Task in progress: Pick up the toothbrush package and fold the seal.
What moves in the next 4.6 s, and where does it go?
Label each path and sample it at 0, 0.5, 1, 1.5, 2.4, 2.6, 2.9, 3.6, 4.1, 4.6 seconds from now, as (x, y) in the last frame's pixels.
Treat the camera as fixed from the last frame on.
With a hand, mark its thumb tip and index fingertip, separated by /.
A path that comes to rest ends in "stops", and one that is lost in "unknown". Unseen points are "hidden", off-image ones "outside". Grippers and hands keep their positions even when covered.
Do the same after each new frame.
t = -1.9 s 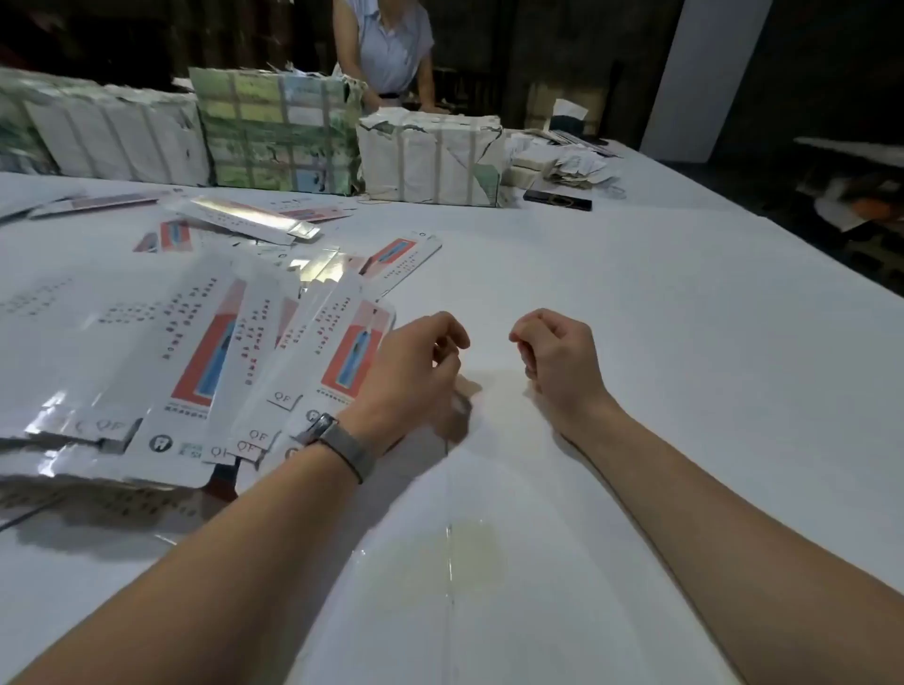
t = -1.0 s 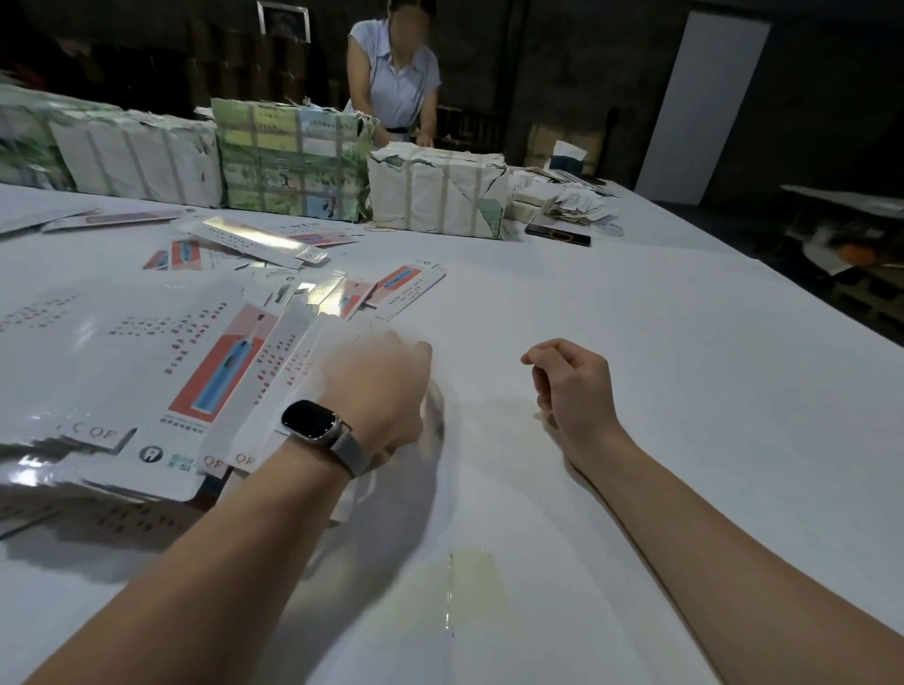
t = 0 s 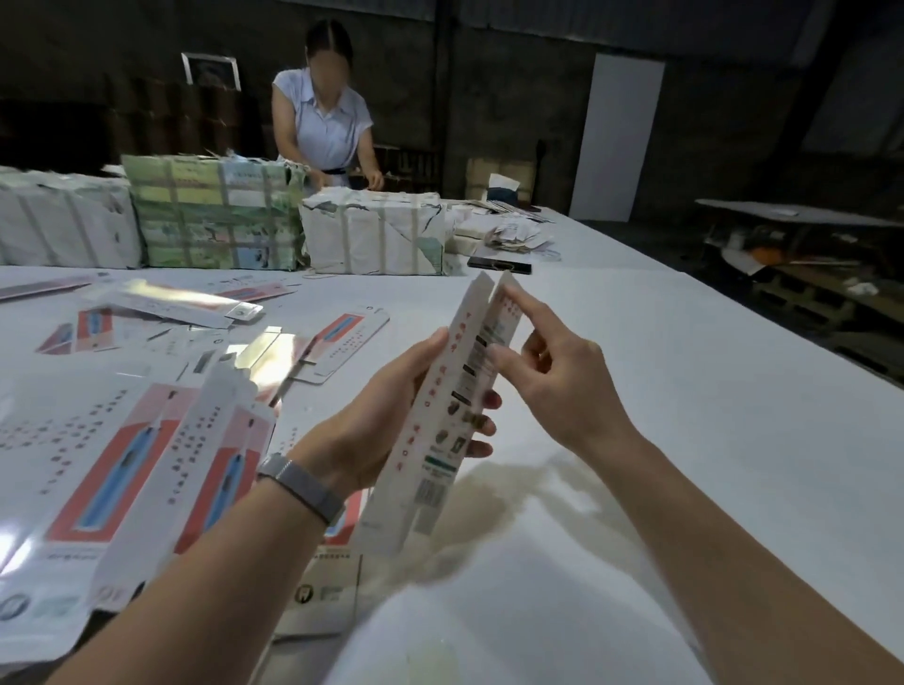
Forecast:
white and red toothbrush package: (444, 417) (460, 415) (463, 426) (467, 438) (487, 456) (488, 456) (480, 458) (470, 468) (459, 472) (455, 479)
left hand: (451, 329)/(502, 362) (480, 370)/(488, 329) (481, 320)/(529, 383) (507, 366)/(519, 358) (481, 340)/(491, 319) (479, 339)/(475, 299) (479, 335)/(474, 292) (495, 348)/(494, 293) (492, 350)/(504, 317) (490, 353)/(509, 328)
right hand: (491, 338)/(501, 272) (492, 332)/(489, 292) (496, 297)/(503, 327) (512, 307)/(494, 289) (513, 321)/(484, 320) (514, 318)/(513, 296) (516, 321)/(488, 324) (505, 316)/(494, 324) (512, 317)/(500, 334) (530, 329)/(513, 342)

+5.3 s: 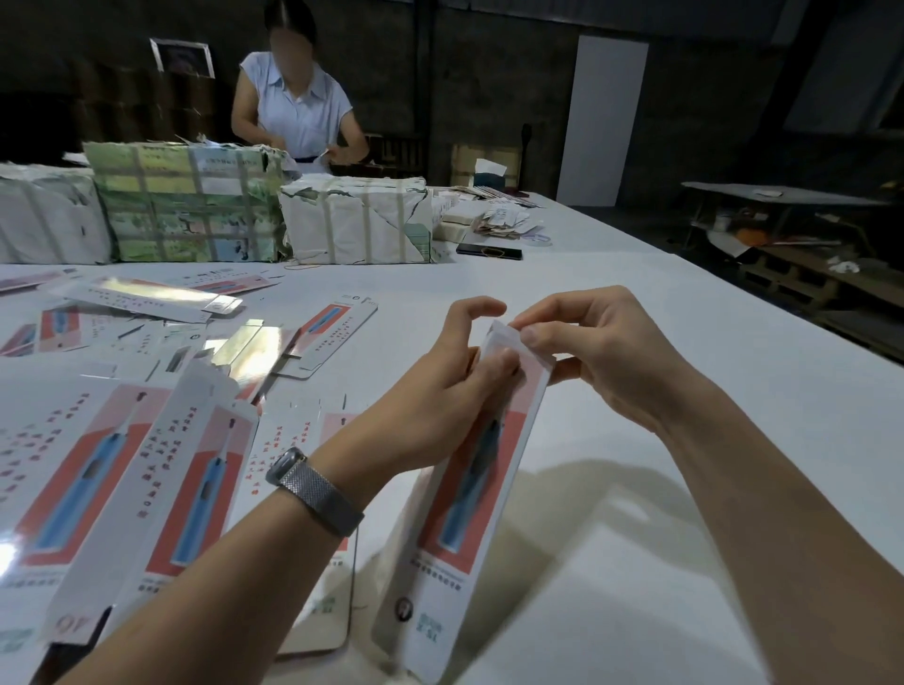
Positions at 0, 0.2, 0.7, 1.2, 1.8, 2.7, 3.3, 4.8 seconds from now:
white and red toothbrush package: (466, 487) (465, 487) (468, 477) (517, 421) (792, 441) (759, 428) stops
white and red toothbrush package: (305, 487) (305, 487) (305, 487) (305, 487) (315, 507) (409, 426) (453, 402) (447, 412)
left hand: (514, 342)/(511, 311) (508, 332)/(508, 317) (475, 307)/(472, 318) (458, 292)/(465, 301) (395, 426)/(370, 393) (418, 308)/(441, 243) (458, 316)/(391, 254) (453, 314)/(477, 316)
right hand: (521, 328)/(510, 338) (521, 321)/(510, 334) (500, 315)/(483, 318) (456, 374)/(501, 268) (657, 362)/(649, 330) (454, 301)/(454, 250) (478, 287)/(473, 231) (470, 291)/(442, 265)

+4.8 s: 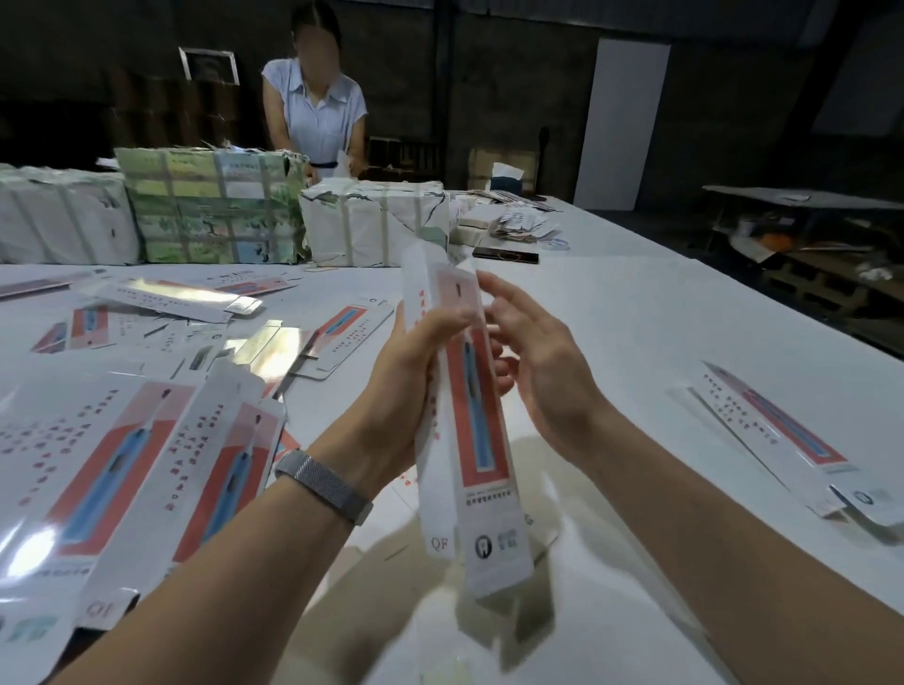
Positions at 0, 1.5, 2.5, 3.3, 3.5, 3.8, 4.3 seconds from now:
white and red toothbrush package: (463, 417) (497, 459) (483, 473) (498, 419) (544, 408) (714, 433) (746, 422)
white and red toothbrush package: (415, 477) (415, 477) (415, 477) (415, 477) (415, 477) (415, 477) (467, 497)
left hand: (471, 318)/(495, 320) (480, 324)/(474, 288) (491, 326)/(498, 301) (452, 292)/(445, 276) (475, 299)/(476, 273) (456, 470)/(519, 416) (461, 496)/(488, 451)
right hand: (488, 295)/(461, 269) (514, 313)/(506, 306) (526, 296)/(499, 311) (465, 343)/(474, 264) (479, 352)/(503, 263) (654, 396)/(652, 390) (588, 354)/(579, 331)

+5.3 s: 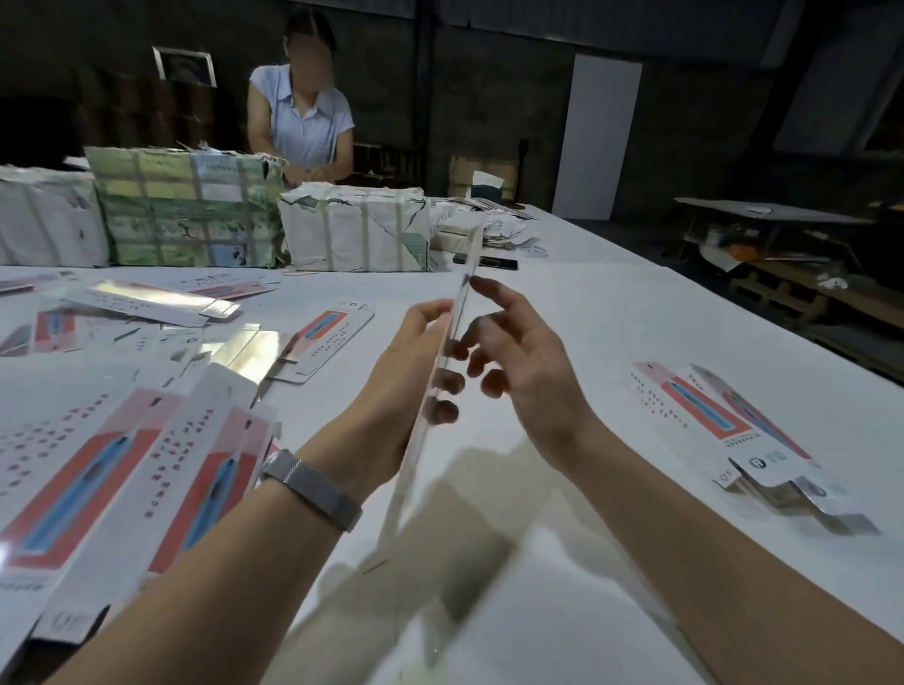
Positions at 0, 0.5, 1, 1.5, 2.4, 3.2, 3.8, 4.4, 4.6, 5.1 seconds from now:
white and red toothbrush package: (439, 374) (443, 388) (469, 407) (481, 403) (467, 427) (478, 453) (476, 457) (465, 415) (473, 418) (660, 429)
left hand: (457, 308)/(470, 317) (432, 293)/(494, 324) (502, 384)/(514, 326) (460, 311)/(450, 263) (453, 305)/(459, 294) (494, 327)/(488, 282) (508, 337)/(505, 289) (441, 286)/(438, 271) (420, 278)/(431, 268) (459, 322)/(472, 311)
right hand: (478, 320)/(467, 283) (475, 321)/(484, 260) (517, 276)/(516, 297) (505, 288)/(511, 254) (496, 304)/(473, 293) (501, 299)/(489, 303) (517, 296)/(497, 312) (473, 307)/(474, 254) (440, 359)/(458, 275) (617, 401)/(622, 387)

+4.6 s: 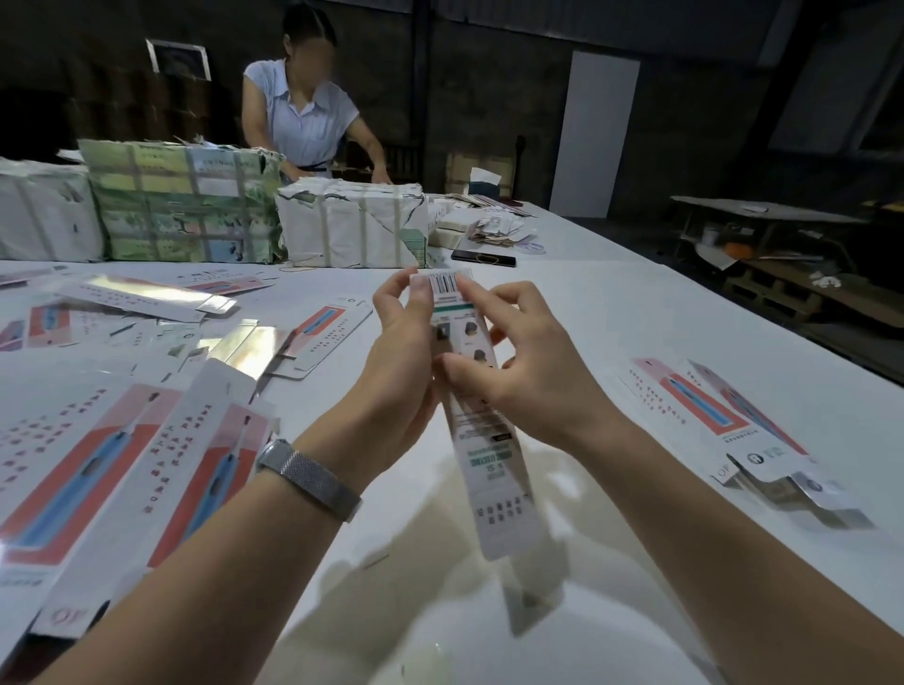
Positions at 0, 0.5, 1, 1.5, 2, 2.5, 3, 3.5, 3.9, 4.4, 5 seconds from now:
white and red toothbrush package: (477, 412) (660, 425) (695, 420) stops
white and red toothbrush package: (179, 490) (179, 490) (179, 490) (156, 549) (203, 541) (257, 521) (460, 387) (468, 390) (466, 417) (466, 416) (478, 398)
left hand: (421, 273)/(432, 263) (461, 318)/(473, 307) (352, 421)/(363, 384) (292, 480)/(293, 417) (278, 473)/(288, 405) (317, 454)/(304, 347) (468, 292)/(483, 308) (464, 273)/(530, 317) (481, 290)/(527, 334) (496, 312)/(523, 335) (489, 305)/(491, 295)
right hand: (441, 355)/(459, 271) (616, 397)/(621, 384) (503, 377)/(496, 350) (435, 407)/(421, 389) (437, 409)/(423, 391) (436, 403)/(421, 384) (487, 307)/(496, 255) (480, 293)/(489, 240) (487, 292)/(487, 292) (521, 274)/(507, 313) (507, 287)/(493, 251)

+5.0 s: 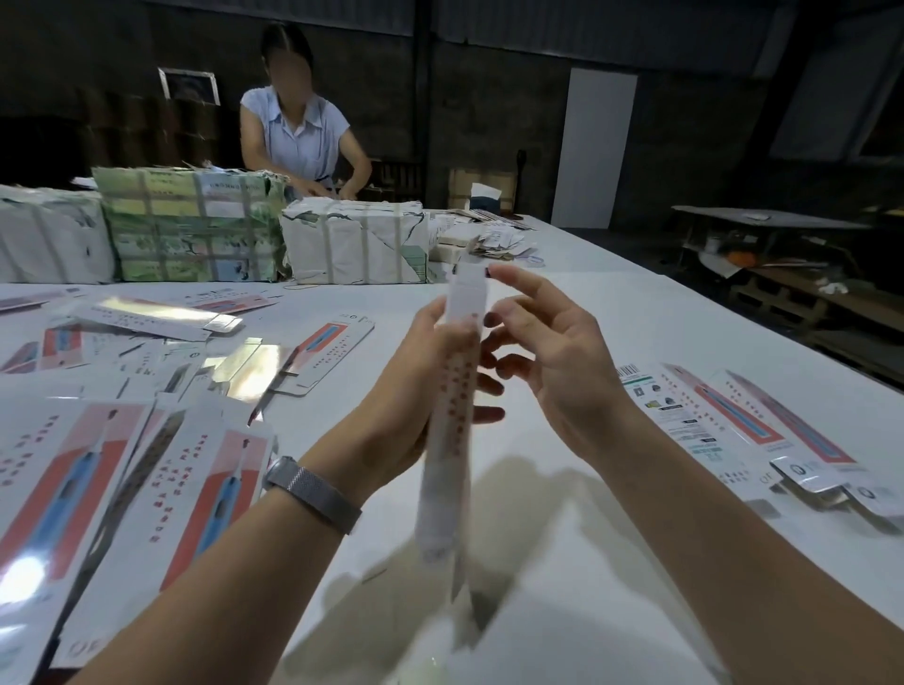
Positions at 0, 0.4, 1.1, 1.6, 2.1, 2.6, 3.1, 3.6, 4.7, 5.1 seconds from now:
white and red toothbrush package: (453, 417) (459, 414) (480, 436) (492, 462) (486, 473) (477, 474) (481, 447) (564, 416) (676, 427) (676, 427)
white and red toothbrush package: (191, 520) (191, 520) (191, 520) (191, 520) (191, 520) (191, 520) (191, 520) (191, 520) (175, 559) (187, 484)
left hand: (480, 322)/(484, 312) (494, 299)/(450, 292) (460, 306)/(463, 271) (484, 321)/(467, 277) (506, 335)/(500, 292) (500, 331)/(500, 300) (473, 309)/(467, 296) (456, 310)/(459, 291) (279, 519)/(305, 444) (291, 437)/(353, 341)
right hand: (499, 304)/(484, 270) (476, 317)/(489, 262) (493, 310)/(482, 274) (513, 324)/(507, 291) (501, 317)/(492, 316) (525, 291)/(499, 310) (509, 289)/(483, 281) (514, 378)/(516, 324) (487, 393)/(478, 377) (462, 400)/(452, 380)

